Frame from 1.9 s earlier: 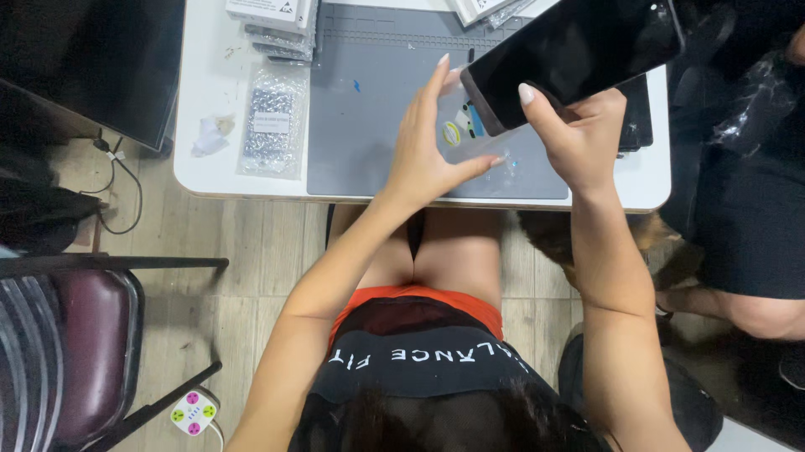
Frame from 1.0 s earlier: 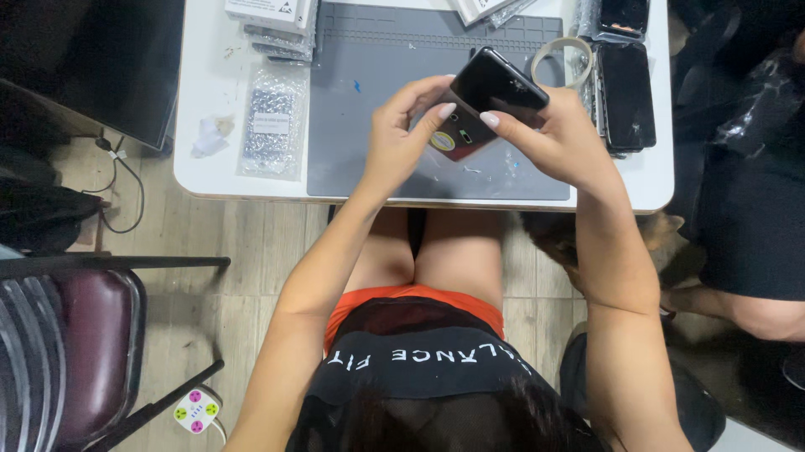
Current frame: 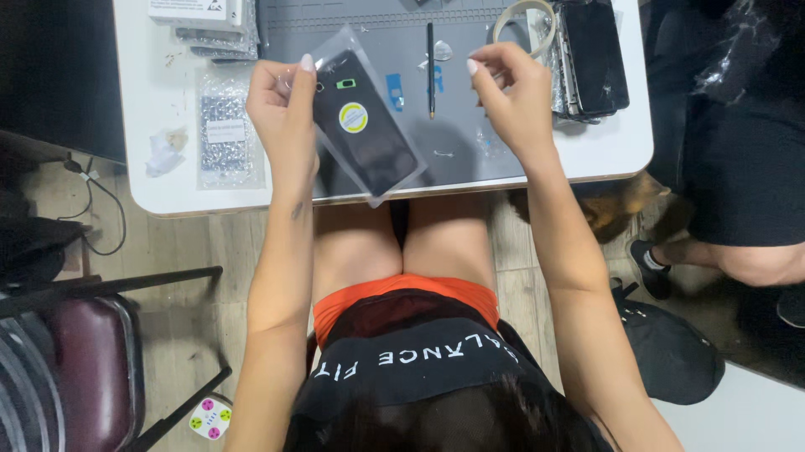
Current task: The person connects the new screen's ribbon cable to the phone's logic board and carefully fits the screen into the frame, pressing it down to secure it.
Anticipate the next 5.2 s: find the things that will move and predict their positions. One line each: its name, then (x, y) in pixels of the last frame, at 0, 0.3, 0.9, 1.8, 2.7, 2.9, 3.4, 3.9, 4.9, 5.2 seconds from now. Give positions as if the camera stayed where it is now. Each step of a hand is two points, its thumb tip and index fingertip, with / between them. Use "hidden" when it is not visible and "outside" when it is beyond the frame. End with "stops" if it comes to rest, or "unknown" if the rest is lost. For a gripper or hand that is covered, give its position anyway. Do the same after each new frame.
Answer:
black phone screen with silver back and blue tab: (358, 123) (378, 113) (398, 108) (399, 111) (396, 103) (392, 104) (393, 106) (393, 106) (386, 106) (386, 106)
clear plastic sleeve with round yellow sticker: (356, 118) (375, 111) (395, 108) (399, 111) (396, 103) (392, 104) (393, 106) (393, 106) (386, 106) (386, 106)
black pen: (430, 70) (423, 64) (424, 62) (358, 75) (341, 67) (342, 69) (311, 56) (317, 68) (338, 79) (341, 79)
left hand: (305, 62)/(300, 82) (321, 82)/(318, 94) (361, 92)/(357, 71) (379, 89)/(383, 66) (379, 100)/(380, 98) (379, 97)/(374, 99) (382, 102)/(376, 79) (374, 91)/(364, 91) (363, 100)/(365, 90) (368, 98)/(364, 92)
right hand: (475, 66)/(472, 63) (433, 94)/(448, 93) (469, 60)/(464, 59) (437, 72)/(431, 81) (402, 87)/(418, 102) (403, 87)/(417, 102) (379, 74)/(403, 88) (380, 86)/(403, 96) (394, 90)/(412, 107) (396, 91)/(413, 107)

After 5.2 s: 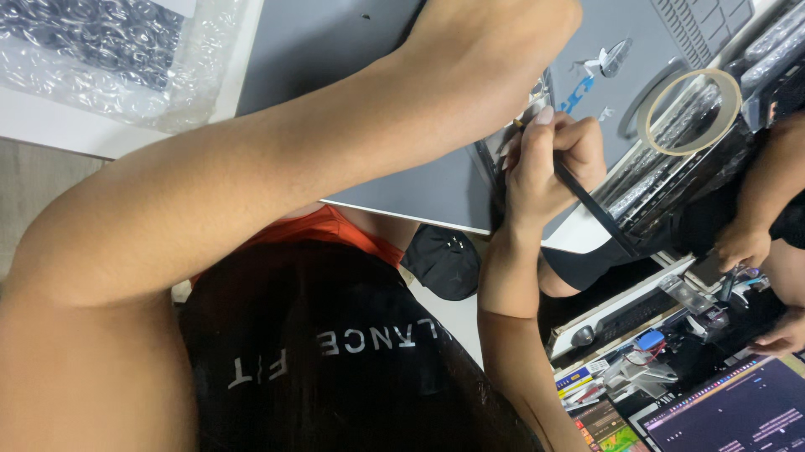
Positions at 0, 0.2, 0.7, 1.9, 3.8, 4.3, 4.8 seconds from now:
black phone screen with silver back and blue tab: (518, 123) (519, 123) (516, 123) (515, 125) hidden (609, 153) (606, 253)
clear plastic sleeve with round yellow sticker: (518, 123) (519, 123) (516, 123) (515, 125) hidden (608, 150) (608, 247)
black pen: (580, 192) (581, 193) (579, 191) (590, 195) (710, 128) (598, 107) (598, 107)
left hand: (494, 55)/(510, 71) (506, 68)/(513, 72) (490, 44)/(514, 67) (509, 39)/(520, 39) unknown
right hand: (550, 112)/(549, 160) (546, 111)/(548, 161) (546, 108)/(548, 158) (556, 111)/(548, 153) (672, 124)/(637, 154) (651, 141)/(649, 133) (604, 231)/(580, 228)

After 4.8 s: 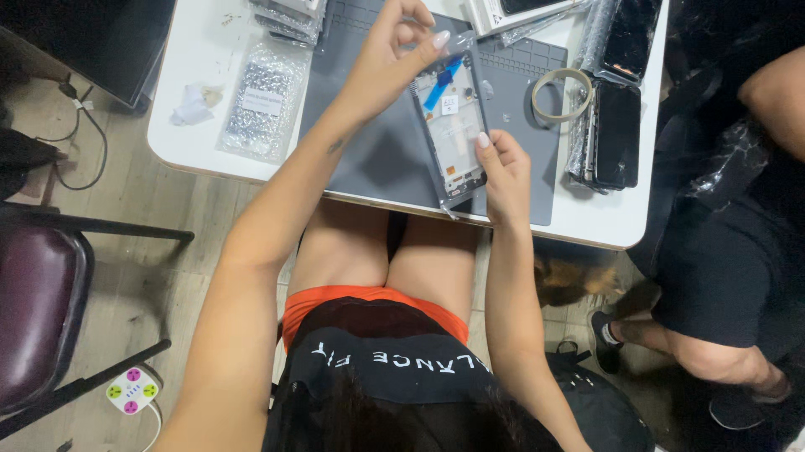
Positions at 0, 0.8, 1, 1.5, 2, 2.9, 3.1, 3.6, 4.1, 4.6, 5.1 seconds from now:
black phone screen with silver back and blue tab: (453, 122) (437, 140) (392, 84) outside outside outside stops
clear plastic sleeve with round yellow sticker: (452, 118) (435, 137) (390, 79) outside outside outside stops
black screen frame with orange ribbon cable: (528, 5) (528, 5) (528, 5) (528, 5) (528, 5) (528, 5) outside outside outside (491, 19) (491, 20)
left hand: (441, 37)/(432, 32) (426, 146)/(429, 148) (374, 98)/(375, 106) outside outside (501, 9)/outside (519, 13)/outside (513, 23)/outside outside/(502, 13) (446, 27)/(470, 53) (467, 63)/(478, 41)
right hand: (482, 137)/(477, 148) (437, 189)/(415, 202) (455, 173)/(434, 179) (480, 158)/(464, 167) (481, 163)/(466, 169) (509, 47)/(515, 28) (503, 49)/(514, 27) (492, 57)/(513, 26) (490, 65)/(511, 27) (532, 46)/(540, 26) (491, 57)/(497, 23)

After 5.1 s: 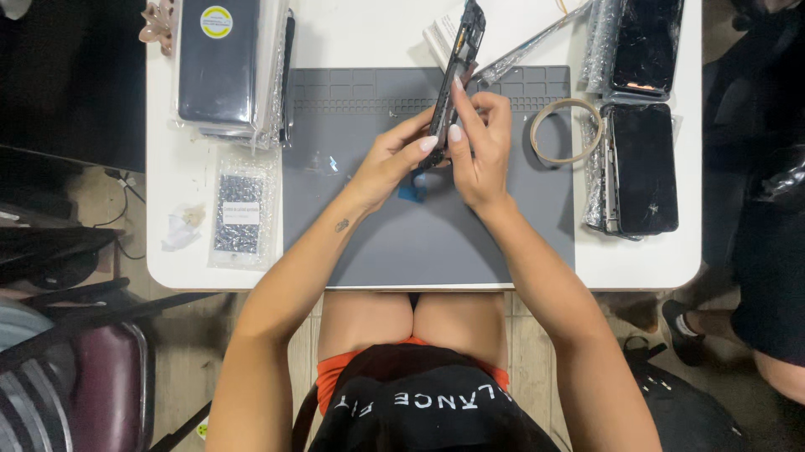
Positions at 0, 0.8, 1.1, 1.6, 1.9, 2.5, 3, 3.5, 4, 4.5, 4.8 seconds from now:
black screen frame with orange ribbon cable: (453, 85) (463, 104) (463, 109) (470, 108) (472, 107) (464, 113) (465, 121) (470, 121) (449, 101) (431, 92) (387, 90)
small white sticker: hidden hidden hidden hidden hidden hidden hidden hidden (509, 123) (466, 122) (471, 117)
left hand: (433, 140)/(447, 103) (430, 146)/(457, 132) (430, 148)/(456, 134) (434, 146)/(458, 135) (437, 146)/(459, 130) (431, 142)/(460, 134) (432, 145)/(460, 154) (437, 147)/(468, 147) (417, 128)/(452, 134) (400, 115)/(437, 118) (368, 103)/(402, 99)
right hand: (459, 128)/(460, 87) (469, 112)/(471, 99) (469, 113)/(469, 112) (474, 112)/(475, 115) (479, 111)/(479, 115) (474, 111)/(474, 109) (471, 112)/(472, 117) (488, 104)/(489, 111) (536, 96)/(544, 93) (475, 120)/(485, 121) (479, 111)/(480, 113)

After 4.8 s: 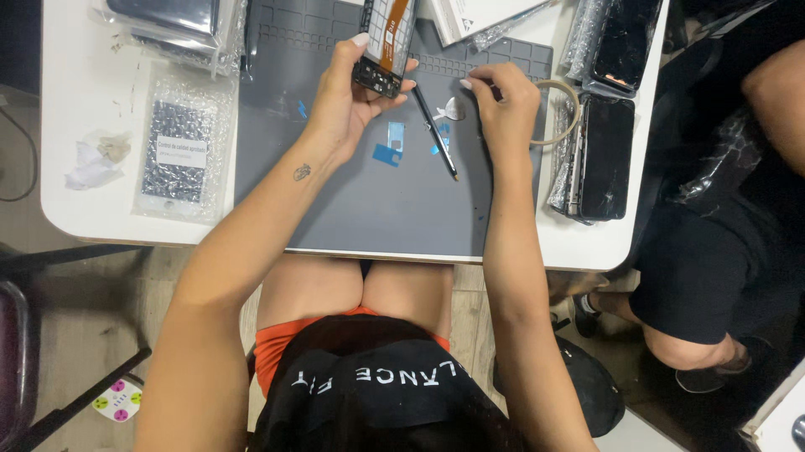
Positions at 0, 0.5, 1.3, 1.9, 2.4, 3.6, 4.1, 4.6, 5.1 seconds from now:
black screen frame with orange ribbon cable: (387, 31) (391, 30) (466, 94) (412, 126) (393, 110) (376, 133) (381, 132) (392, 143) (400, 145)
thin rounded metal pry pick: (494, 92) (494, 92) hidden hidden hidden (454, 100) (464, 80) (406, 114) (412, 130)
left hand: (364, 42)/(396, 47) (365, 41)/(400, 48) (431, 104)/(402, 134) (387, 56)/(448, 75) (372, 43)/(416, 63) (400, 77)/(382, 88) (399, 155)/(398, 100) (398, 165)/(398, 105) (394, 162)/(406, 103)
right hand: (470, 78)/(472, 80) (484, 103)/(465, 86) (468, 96)/(476, 77) (406, 120)/(416, 83) (406, 141)/(399, 144) (442, 114)/(453, 92) (475, 75)/(470, 87) (411, 120)/(417, 120) (415, 125)/(423, 139)

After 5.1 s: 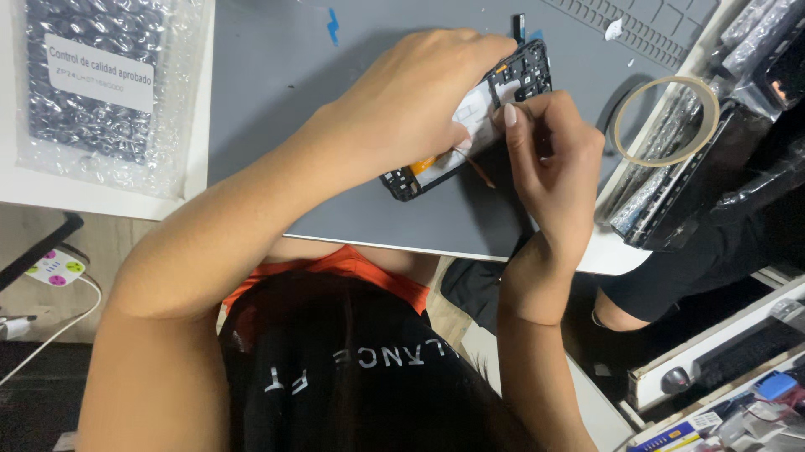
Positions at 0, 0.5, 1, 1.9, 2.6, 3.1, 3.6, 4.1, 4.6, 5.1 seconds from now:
black screen frame with orange ribbon cable: (472, 121) (485, 120) (499, 113) (515, 103) (513, 108) (514, 107) (510, 107) (514, 104) stops
thin rounded metal pry pick: (507, 118) (508, 116) (513, 122) (516, 124) (512, 125) (530, 121) (523, 117) stops
left hand: (455, 140)/(504, 58) (459, 133)/(466, 100) (470, 120)/(472, 93) (477, 116)/(479, 102) (475, 115)/(479, 102) (479, 118)/(480, 105) (476, 118)/(479, 105) (478, 115)/(483, 104) (471, 109)/(483, 105) (474, 109)/(482, 103)
right hand: (513, 109)/(513, 128) (513, 102)/(529, 122) (517, 122)/(541, 132) (518, 118)/(520, 142) (506, 121)/(518, 147) (520, 125)/(532, 130) (514, 120)/(539, 129) (517, 109)/(532, 128) (516, 109)/(529, 123) (516, 109)/(536, 129)

